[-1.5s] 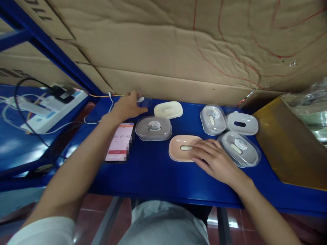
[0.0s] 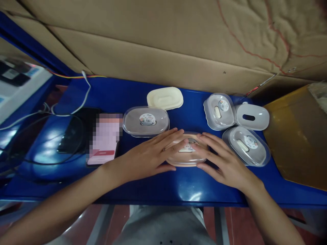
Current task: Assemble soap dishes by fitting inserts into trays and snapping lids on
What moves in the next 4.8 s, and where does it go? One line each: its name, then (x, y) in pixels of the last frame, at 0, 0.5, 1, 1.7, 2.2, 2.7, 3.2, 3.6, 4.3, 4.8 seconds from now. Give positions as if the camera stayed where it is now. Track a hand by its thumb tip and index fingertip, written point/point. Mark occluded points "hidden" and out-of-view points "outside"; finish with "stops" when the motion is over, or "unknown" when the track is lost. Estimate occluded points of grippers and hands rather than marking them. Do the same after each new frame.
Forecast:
peach soap dish insert: (186, 150) (188, 146) (190, 147) (194, 129) (177, 99) stops
clear lid with sticker: (186, 148) (188, 144) (190, 146) (195, 127) (177, 98) stops
cream soap dish tray: (165, 99) (165, 99) (165, 99) (173, 91) (185, 155) (180, 154) (175, 154) hidden hidden hidden
light gray soap dish insert: (252, 117) (252, 117) (252, 117) (252, 117) (252, 115) (250, 108) (189, 146) (183, 147) stops
left hand: (174, 167)/(191, 141) (173, 158)/(190, 141) (178, 161)/(191, 145) (179, 104)/(176, 83) (184, 165)/(192, 149) (173, 165)/(186, 146) (172, 165)/(175, 132) (172, 165)/(178, 139) (170, 163)/(179, 148) (170, 162)/(181, 148)
right hand: (200, 164)/(192, 145) (199, 162)/(192, 145) (196, 163)/(192, 146) (196, 147)/(203, 132) (240, 121)/(243, 115) (247, 111)/(248, 107) (175, 165)/(169, 152) (185, 164)/(171, 155) (237, 119)/(237, 111) (231, 112)/(245, 109)

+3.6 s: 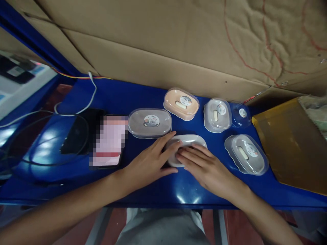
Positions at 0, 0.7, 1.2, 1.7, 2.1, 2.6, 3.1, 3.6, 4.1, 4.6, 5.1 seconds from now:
light gray soap dish insert: (187, 150) (187, 152) (187, 152) (187, 152) (187, 151) (187, 153) (187, 155) (187, 154) (186, 154) (190, 151) (203, 144)
clear lid with sticker: (240, 115) (240, 115) (243, 114) (257, 104) (204, 153) (187, 152) (187, 154) (187, 153) (186, 154) (191, 151) (204, 142)
left hand: (176, 168)/(183, 142) (174, 165)/(184, 151) (174, 165)/(185, 151) (174, 165)/(184, 151) (173, 164)/(184, 140) (175, 166)/(184, 144) (177, 165)/(184, 140) (175, 164)/(186, 141) (175, 164)/(186, 141) (177, 165)/(187, 145) (156, 132)/(156, 116)
right hand: (189, 167)/(176, 158) (237, 125)/(236, 117) (230, 118)/(243, 116) (245, 113)/(262, 106) (208, 167)/(207, 152) (191, 172)/(187, 155) (189, 173)/(181, 156) (188, 174)/(179, 159) (187, 172)/(177, 160) (192, 167)/(188, 147) (204, 150)/(205, 136)

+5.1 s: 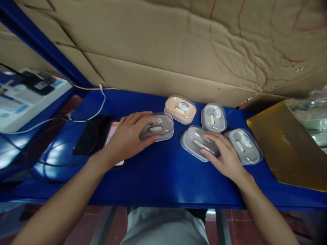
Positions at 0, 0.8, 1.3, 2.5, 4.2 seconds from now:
peach soap dish insert: (180, 110) (180, 110) (180, 110) (180, 110) (186, 108)
light gray soap dish insert: (200, 144) (197, 145) (206, 140) (200, 131) (200, 131)
clear lid with sticker: (201, 142) (207, 132) (207, 132) hidden hidden
gray soap dish insert: (155, 128) (158, 131) (166, 130) (173, 127) (173, 127)
clear lid with sticker: (155, 125) (151, 117) (146, 111) stops
left hand: (157, 134)/(157, 120) (165, 142)/(164, 133) (165, 139)/(169, 134) (170, 148)/(175, 143) (176, 108)/(183, 108)
right hand: (201, 150)/(202, 136) (192, 156)/(192, 145) (209, 155)/(207, 143) (247, 145)/(250, 132) unknown

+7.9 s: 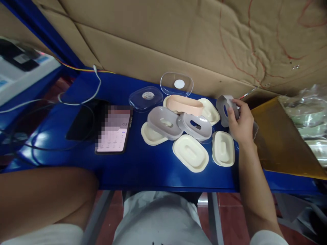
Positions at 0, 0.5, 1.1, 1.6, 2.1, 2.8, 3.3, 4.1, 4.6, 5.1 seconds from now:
cream soap dish tray: (191, 153) (191, 153) (191, 153) (194, 162) (185, 158) (185, 158) (183, 155) (182, 155) hidden hidden
light gray soap dish insert: (197, 125) (197, 125) (203, 117) (211, 117) (215, 118) (215, 118) (215, 118) (215, 118) (215, 118) (218, 123)
gray soap dish insert: (165, 123) (165, 123) (165, 123) (165, 123) (165, 123) (175, 126) (189, 135) (182, 152) stops
light gray soap dish insert: (226, 110) (213, 102) stops
right hand: (230, 109)/(231, 100) (220, 116)/(214, 111) (206, 127)/(203, 120) (216, 127)/(207, 117) (182, 148)/(175, 136) (185, 140)/(181, 131) (207, 144)/(200, 139) (196, 168)/(190, 162) (221, 131)/(220, 119) (212, 136)/(209, 134)

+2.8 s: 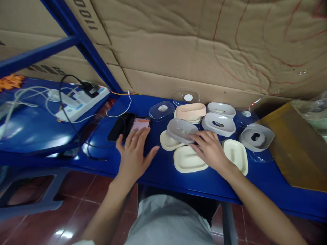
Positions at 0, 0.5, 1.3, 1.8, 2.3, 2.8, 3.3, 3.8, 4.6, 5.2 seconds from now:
clear lid with sticker: hidden hidden hidden (211, 131) (212, 132) (197, 155) (188, 155) (187, 159) (187, 159) (197, 136)
gray soap dish insert: (183, 131) (194, 139) (189, 155) (188, 156) (189, 157) (194, 157) (188, 157) (187, 160) (187, 160) (196, 138)
cream soap dish tray: (236, 157) (236, 157) (236, 157) (236, 157) (236, 157) (236, 157) (236, 157) (236, 157) (236, 157) (231, 167)
left hand: (157, 146)/(153, 130) (179, 168)/(180, 161) (177, 167)/(181, 155) (180, 168)/(183, 157) (180, 167)/(183, 159) (189, 170)/(194, 150) (186, 169)/(184, 146) (179, 176)/(181, 151) (181, 171)/(180, 154) (193, 147)/(190, 134)
right hand: (191, 144)/(188, 137) (211, 148)/(204, 143) (203, 172)/(196, 165) (227, 137)/(225, 126) (219, 142)/(216, 140) (220, 139)/(210, 142) (196, 171)/(194, 151) (196, 177)/(190, 159) (198, 175)/(192, 157) (228, 184)/(223, 172)

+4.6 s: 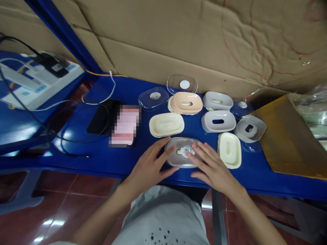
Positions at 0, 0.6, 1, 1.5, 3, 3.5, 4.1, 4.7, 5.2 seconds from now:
light gray soap dish insert: (219, 121) (219, 121) (219, 121) (215, 154) (188, 158) (189, 161) (186, 160) (189, 162) (228, 161)
clear lid with sticker: (183, 152) (193, 128) (193, 125) stops
gray soap dish insert: (183, 153) (193, 129) (192, 126) stops
cream soap dish tray: (167, 125) (167, 125) (167, 125) (167, 125) (167, 125) (167, 125) (167, 125) (167, 125) (162, 120)
clear lid with sticker: (251, 144) (251, 144) (251, 144) (251, 144) (248, 148) (201, 157) (187, 159) (189, 161) (228, 159)
cream soap dish tray: (229, 150) (227, 158) (190, 160) (192, 157) (188, 161) hidden hidden hidden hidden
left hand: (177, 164)/(177, 147) (190, 139)/(187, 125) (184, 179)/(190, 169) (177, 168)/(186, 161) (179, 171)/(186, 152) (178, 172)/(181, 144) (178, 172)/(182, 146) (179, 174)/(182, 147) (163, 134)/(166, 126)
right hand: (194, 167)/(190, 151) (223, 173)/(218, 163) (219, 150)/(213, 138) (221, 170)/(220, 164) (240, 148)/(252, 148) (212, 177)/(211, 163) (193, 176)/(188, 166) (197, 178)/(191, 167) (231, 175)/(234, 163)

